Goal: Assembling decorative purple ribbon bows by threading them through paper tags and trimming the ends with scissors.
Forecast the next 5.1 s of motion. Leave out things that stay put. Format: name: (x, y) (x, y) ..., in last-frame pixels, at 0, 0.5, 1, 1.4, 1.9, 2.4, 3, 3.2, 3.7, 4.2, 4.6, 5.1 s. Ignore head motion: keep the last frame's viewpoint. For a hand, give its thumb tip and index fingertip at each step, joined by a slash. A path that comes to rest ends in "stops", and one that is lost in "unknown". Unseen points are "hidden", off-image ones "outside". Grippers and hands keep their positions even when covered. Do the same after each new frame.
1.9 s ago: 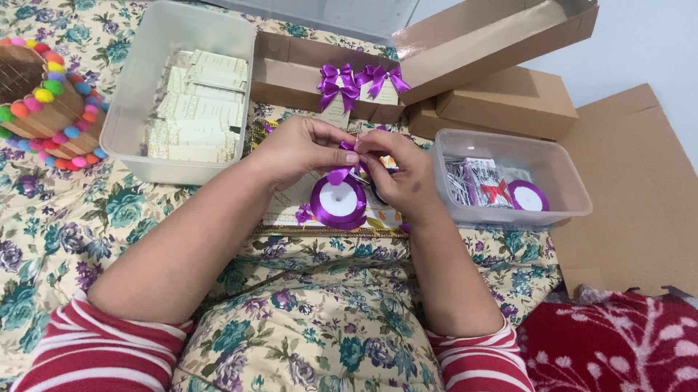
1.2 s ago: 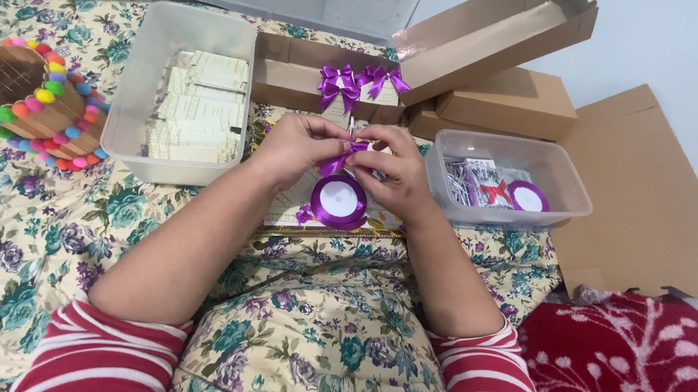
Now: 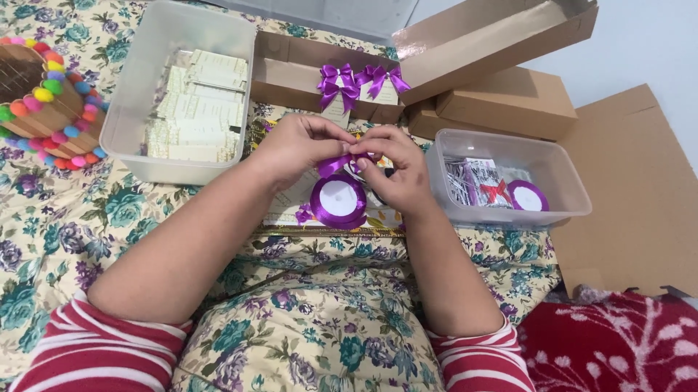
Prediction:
purple ribbon bow: (341, 161) (338, 162) (338, 162) (338, 164) (340, 166) (343, 157) (344, 155) (344, 155) (340, 157) (345, 153) (352, 156) (356, 165)
left hand: (347, 151)/(351, 142) (348, 151)/(351, 141) (350, 149)/(351, 140) (352, 152)/(353, 141) (350, 156)/(352, 147) (352, 148)/(352, 137) (353, 154)/(353, 139) (353, 154)/(352, 141) (353, 152)/(356, 135) (351, 146)/(353, 140) (349, 151)/(351, 147) (349, 166)/(353, 156)
right hand: (355, 159)/(352, 150) (353, 161)/(356, 152) (356, 156)/(356, 150) (354, 152)/(356, 151) (355, 153)/(358, 152) (352, 164)/(350, 162) (352, 161)/(348, 162) (354, 165)/(349, 166) (350, 170)/(351, 173) (357, 165)/(371, 141) (350, 174)/(366, 141) (366, 148)/(362, 156)

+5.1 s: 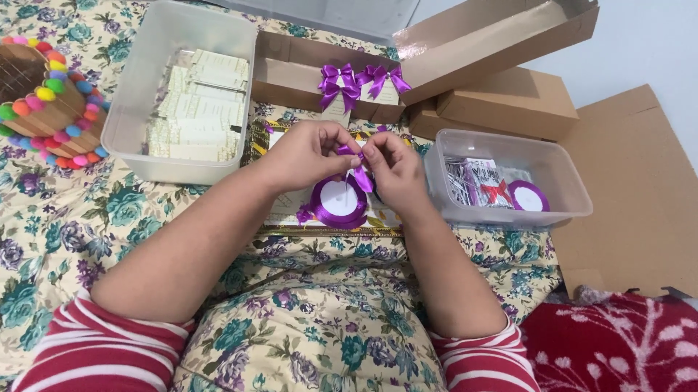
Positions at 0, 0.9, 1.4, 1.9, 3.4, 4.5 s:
purple ribbon bow: (357, 163) (358, 147) (358, 148) (360, 154) (359, 160) (349, 147)
left hand: (349, 165)/(353, 154) (349, 146)/(351, 141) (348, 149)/(352, 144) (348, 153)/(351, 130) (346, 163)/(365, 124) (346, 143)/(350, 143)
right hand: (367, 147)/(362, 154) (351, 168)/(364, 155) (351, 164)/(351, 170) (364, 173)/(364, 144) (360, 157)/(359, 153) (362, 152)/(384, 128)

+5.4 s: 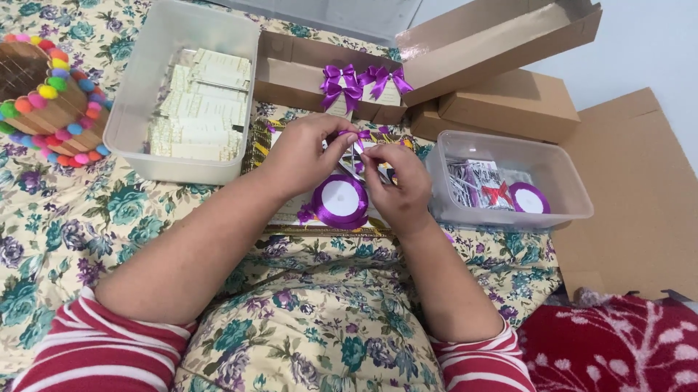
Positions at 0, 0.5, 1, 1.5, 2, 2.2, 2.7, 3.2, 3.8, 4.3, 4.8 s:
purple ribbon bow: (357, 139) (361, 142) (356, 140) (355, 147) (358, 159) (358, 161) (365, 161) (362, 149) (361, 151) (358, 153) (351, 157)
left hand: (347, 135)/(353, 135) (348, 140)/(353, 138) (351, 139)/(354, 135) (354, 148)/(356, 144) (353, 162)/(358, 163) (350, 161)/(358, 162) (355, 161)/(359, 156) (352, 155)/(360, 149) (351, 153)/(356, 150) (355, 153)/(357, 148) (344, 131)/(359, 111)
right hand: (364, 152)/(367, 152) (361, 160)/(374, 138) (359, 153)/(364, 151) (352, 155)/(353, 155) (361, 154)/(365, 155) (362, 157)/(366, 158) (372, 152)/(375, 142) (363, 159)/(370, 144) (362, 160)/(365, 149) (363, 154)/(366, 145) (361, 156)/(362, 152)

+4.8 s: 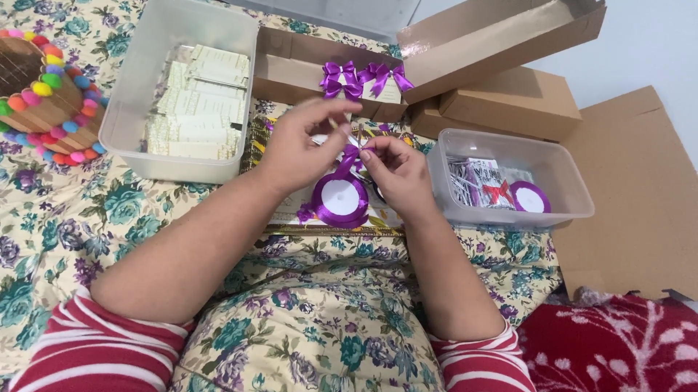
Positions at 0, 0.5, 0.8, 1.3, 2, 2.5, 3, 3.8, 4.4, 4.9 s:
purple ribbon bow: (351, 156) (357, 162) (358, 158) (360, 157) (353, 156) (351, 154) (364, 147) (368, 154) (354, 152) (363, 166)
left hand: (345, 129)/(359, 109) (366, 147)/(373, 143) (367, 162)/(367, 158) (358, 160)/(372, 145) (358, 151)/(365, 145) (358, 150)/(367, 128) (355, 147)/(354, 138) (354, 157)/(357, 151) (351, 149)/(352, 140) (350, 171)/(352, 164)
right hand: (362, 155)/(362, 150) (371, 157)/(369, 156) (368, 153)/(370, 151) (372, 150)/(371, 149) (364, 152)/(365, 152) (366, 148)/(368, 148) (353, 166)/(376, 118) (353, 167)/(369, 137) (359, 164)/(353, 166) (363, 158)/(362, 152)

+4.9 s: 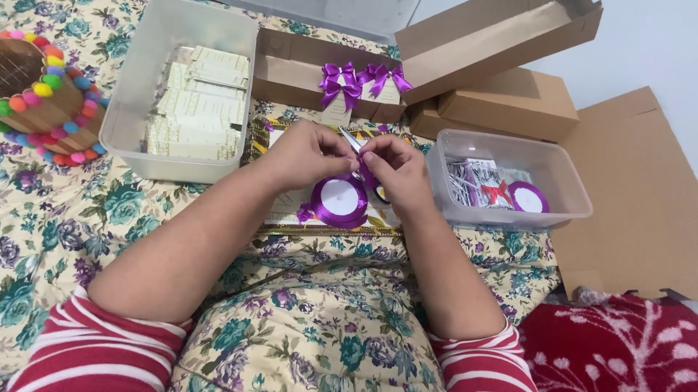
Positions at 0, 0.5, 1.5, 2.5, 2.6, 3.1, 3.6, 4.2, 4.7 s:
purple ribbon bow: (362, 166) (362, 158) (339, 121) (324, 121) stops
metal hole punch: hidden hidden (339, 159) (385, 113) (395, 106) (397, 106) (413, 104) (394, 105) (388, 135)
cream paper tag: (288, 203) (288, 203) (288, 203) hidden hidden (292, 203) (293, 203) (334, 135) (343, 139)
left hand: (349, 170)/(352, 164) (349, 161)/(353, 158) (331, 124)/(333, 121) (304, 146)/(306, 136) (299, 146)/(301, 144) (295, 157)/(293, 159) (292, 160)/(292, 160) (333, 113)/(330, 101) (342, 127)/(341, 99)
right hand: (362, 157)/(361, 152) (372, 147)/(375, 129) (354, 172)/(347, 164) (393, 135)/(395, 150) (402, 132)/(400, 146) (404, 133)/(405, 149) (411, 130)/(412, 143) (394, 134)/(402, 144) (379, 151)/(389, 141)

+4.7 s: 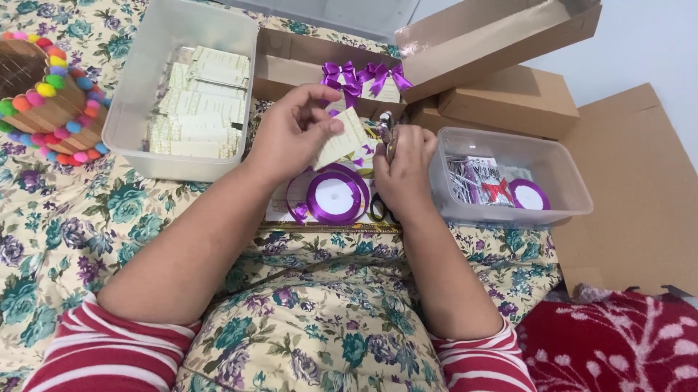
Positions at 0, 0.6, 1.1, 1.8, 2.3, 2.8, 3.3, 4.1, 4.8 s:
metal hole punch: (387, 133) (384, 138) (384, 143) (381, 153) (381, 153) (382, 155) (378, 161) (369, 160) (371, 167)
cream paper tag: (341, 137) (341, 152) (336, 154) (332, 160) (333, 161) (333, 162) (332, 163) (312, 97) (324, 105)
left hand: (341, 125)/(340, 97) (338, 135)/(349, 127) (338, 135)/(350, 129) (340, 142)/(350, 141) (340, 145)/(351, 141) (341, 146)/(350, 144) (341, 148)/(351, 144) (301, 101)/(306, 66) (313, 105)/(316, 68)
right hand: (378, 149)/(388, 140) (401, 154)/(403, 140) (403, 149)/(402, 139) (401, 149)/(402, 152) (402, 148)/(402, 153) (405, 158)/(404, 159) (405, 154)/(402, 162) (373, 174)/(390, 155) (327, 157)/(309, 132)

